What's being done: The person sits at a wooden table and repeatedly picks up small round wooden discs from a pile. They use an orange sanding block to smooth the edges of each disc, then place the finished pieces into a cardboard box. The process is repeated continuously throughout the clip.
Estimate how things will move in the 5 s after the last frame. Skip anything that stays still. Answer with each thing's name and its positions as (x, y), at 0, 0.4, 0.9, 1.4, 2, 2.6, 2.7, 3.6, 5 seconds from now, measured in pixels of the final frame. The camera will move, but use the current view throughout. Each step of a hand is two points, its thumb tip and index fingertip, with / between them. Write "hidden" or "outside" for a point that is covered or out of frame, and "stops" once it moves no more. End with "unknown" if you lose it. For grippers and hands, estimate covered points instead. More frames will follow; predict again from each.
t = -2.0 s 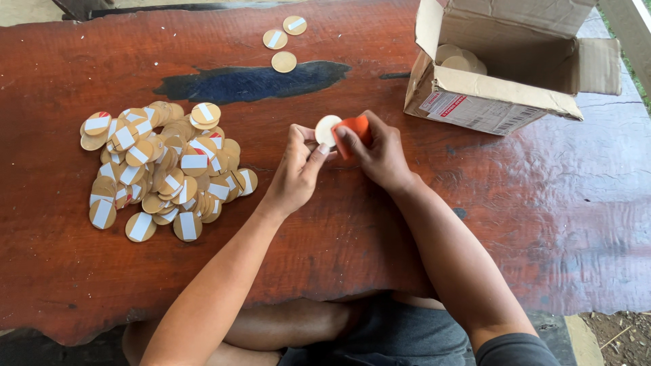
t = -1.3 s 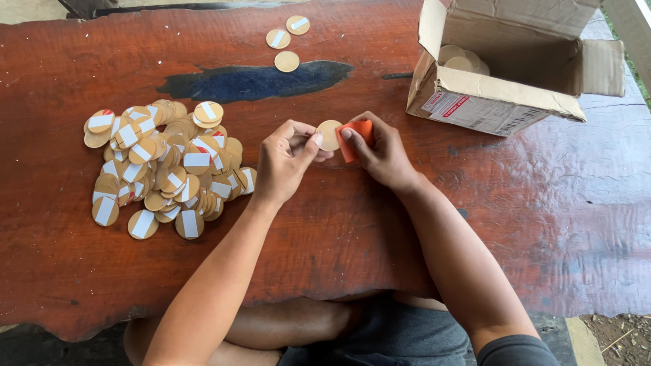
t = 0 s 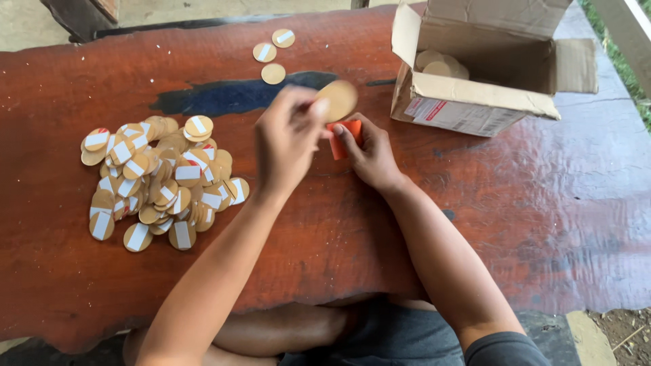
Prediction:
orange sanding block: (345, 137) (346, 137) (348, 137) (350, 135) (347, 137) (338, 143) (338, 144) (340, 143) (333, 145)
round wooden disc: (337, 100) (462, 50) hidden hidden hidden hidden hidden hidden hidden
round wooden disc: (198, 126) (198, 126) (198, 126) (187, 135) (274, 124) (315, 141) (315, 146) (319, 146) (313, 136)
left hand: (322, 102)/(322, 100) (441, 42)/(444, 45) (220, 40)/(214, 55) (191, 130)/(199, 125) (267, 130)/(264, 118) (310, 143)/(313, 130) (309, 145)/(313, 136) (317, 149)/(320, 138) (320, 146)/(320, 134)
right hand: (336, 127)/(338, 134) (354, 131)/(358, 133) (342, 125)/(346, 138) (345, 124)/(345, 132) (342, 125)/(343, 132) (327, 137)/(329, 135) (327, 139)/(328, 137) (327, 137)/(324, 129) (321, 138)/(315, 119)

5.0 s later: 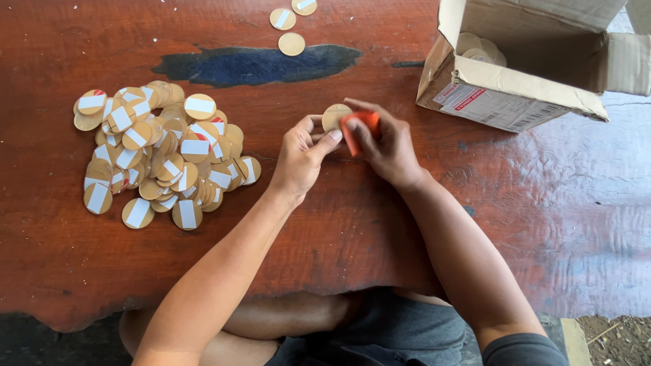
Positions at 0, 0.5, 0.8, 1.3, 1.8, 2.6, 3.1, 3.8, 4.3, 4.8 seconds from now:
orange sanding block: (360, 130) (367, 121) (376, 117) (364, 131) (392, 112) (364, 132) (360, 137) (391, 117) (363, 133) (364, 130)
round wooden disc: (337, 119) (340, 124) (353, 137) (341, 127) (349, 137) (343, 129) (343, 136) (343, 136) (339, 130) (348, 140)
left hand: (345, 130)/(343, 117) (346, 131)/(347, 120) (351, 145)/(355, 133) (345, 134)/(353, 124) (340, 138)/(353, 123) (341, 127)/(350, 127) (340, 131)/(351, 138) (344, 137)/(347, 140) (345, 133)/(351, 139) (357, 142)/(365, 149)
right hand: (347, 121)/(343, 100) (357, 111)/(350, 98) (366, 108)/(359, 100) (351, 121)/(347, 110) (390, 96)/(380, 98) (356, 124)/(355, 125) (349, 129)/(356, 123) (393, 99)/(392, 101) (355, 121)/(363, 116) (361, 115)/(365, 103)

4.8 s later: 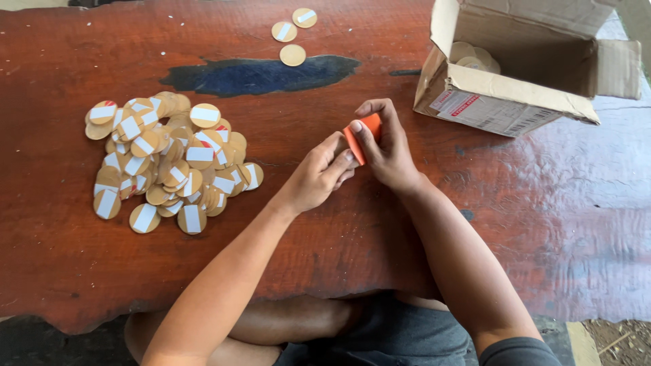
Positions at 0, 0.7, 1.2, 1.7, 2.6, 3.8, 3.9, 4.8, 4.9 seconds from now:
orange sanding block: (362, 135) (360, 136) (376, 125) (360, 138) (373, 123) (361, 137) (362, 137) (364, 129) (365, 129)
round wooden disc: (346, 145) (342, 144) (343, 150) (344, 149) (329, 136) (336, 139) (337, 139) (337, 133) (338, 133)
left hand: (355, 147)/(362, 153) (350, 145)/(348, 156) (344, 157)/(348, 157) (351, 153)/(352, 161) (332, 147)/(330, 137) (331, 148)/(333, 153) (331, 149)/(334, 152) (334, 144)/(343, 140) (335, 144)/(344, 140)
right hand: (359, 121)/(362, 109) (356, 124)/(358, 111) (381, 105)/(375, 103) (357, 125)/(360, 115) (367, 116)/(375, 104) (349, 131)/(356, 125) (350, 130)/(355, 127) (350, 130)/(364, 115) (351, 130)/(367, 114)

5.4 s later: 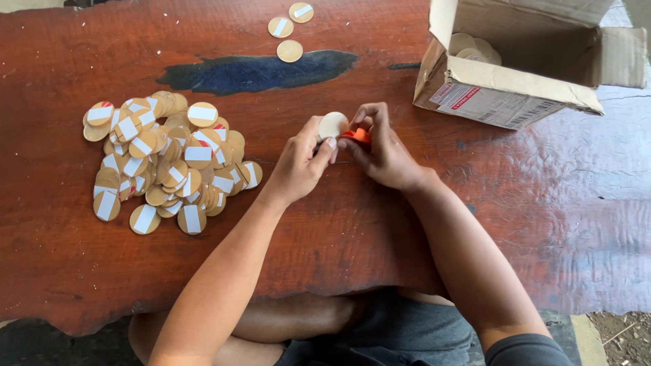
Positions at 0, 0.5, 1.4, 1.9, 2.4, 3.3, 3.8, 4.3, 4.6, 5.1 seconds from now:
orange sanding block: (356, 135) (361, 128) (371, 122) (370, 121) (369, 121) (376, 115) (364, 129) (359, 136) (364, 131) (374, 107)
round wooden disc: (334, 127) (334, 129) (333, 128) (340, 138) (341, 140) (343, 140) (343, 145) (345, 155) (342, 148) (343, 138)
left hand: (331, 140)/(340, 134) (333, 139)/(341, 135) (332, 141)/(343, 126) (335, 148)/(348, 132) (336, 154)/(347, 138) (337, 154)/(343, 139) (335, 154)/(344, 147) (338, 164)/(347, 152) (335, 159)/(346, 145) (335, 150)/(344, 134)
right hand: (339, 144)/(356, 121) (346, 134)/(364, 114) (355, 125)/(374, 109) (354, 122)/(371, 107) (353, 124)/(370, 109) (364, 115)/(378, 104) (349, 136)/(364, 115) (350, 145)/(362, 123) (354, 138)/(366, 118) (361, 111)/(374, 99)

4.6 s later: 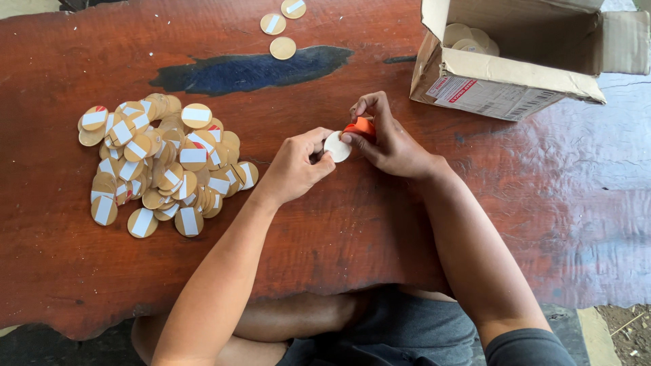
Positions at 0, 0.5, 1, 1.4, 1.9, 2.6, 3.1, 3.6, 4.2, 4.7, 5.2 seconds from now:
orange sanding block: (359, 128) (369, 103) (372, 107) (374, 105) (375, 105) (377, 105) (377, 103) (377, 104) (377, 104) (373, 107) (344, 131)
round wooden disc: (338, 146) (338, 136) (333, 126) (325, 114) (490, 30) hidden hidden hidden hidden hidden hidden
round wooden disc: (196, 115) (196, 115) (196, 115) (196, 115) (196, 115) (196, 116) (249, 103) (279, 114) (307, 118) (306, 118) (316, 128)
left hand: (331, 157)/(342, 143) (331, 148)/(339, 132) (327, 140)/(335, 116) (325, 120)/(327, 107) (478, 24)/(484, 4) (197, 127)/(199, 114) (236, 106)/(247, 96) (272, 109)/(275, 93) (302, 122)/(301, 117) (310, 128)/(303, 120) (324, 138)/(321, 135)
right hand: (350, 135)/(361, 115) (356, 108)/(369, 95) (364, 103)/(376, 94) (362, 101)/(374, 90) (390, 110)/(395, 118) (367, 97)/(379, 88) (370, 98)/(380, 89) (369, 97)/(379, 89) (367, 98)/(377, 89) (361, 101)/(372, 92) (331, 135)/(341, 123)

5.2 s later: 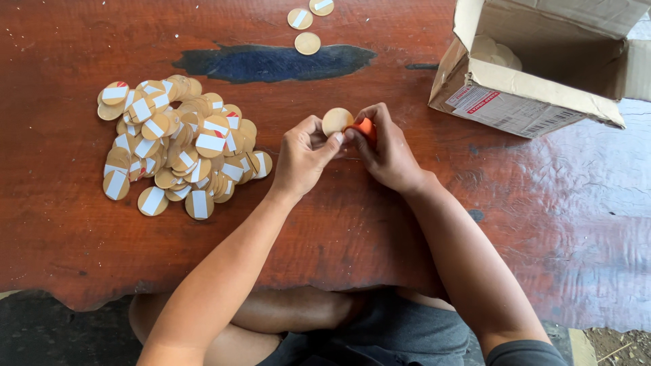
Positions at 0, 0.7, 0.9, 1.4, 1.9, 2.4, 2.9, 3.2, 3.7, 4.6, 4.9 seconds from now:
orange sanding block: (363, 129) (366, 121) (364, 128) (369, 119) (385, 109) (379, 113) (374, 116) (368, 122) (367, 122) (371, 118) (385, 109)
round wooden disc: (338, 123) (347, 132) (344, 128) (352, 136) (352, 132) (341, 124) (341, 123) (343, 128) (341, 128) (349, 132) (350, 128)
left hand: (344, 134)/(340, 131) (351, 144)/(352, 139) (347, 140)/(350, 135) (352, 147)/(355, 140) (352, 143)/(354, 132) (342, 136)/(342, 132) (342, 134)/(341, 130) (348, 137)/(348, 128) (347, 138)/(345, 128) (352, 145)/(354, 136) (341, 143)/(342, 133)
right hand: (350, 132)/(361, 122) (353, 120)/(366, 112) (351, 129)/(362, 120) (357, 118)/(367, 111) (379, 104)/(384, 102) (371, 108)/(378, 106) (364, 117)/(370, 111) (358, 122)/(366, 116) (354, 123)/(363, 117) (358, 117)/(366, 110) (378, 104)/(382, 102)

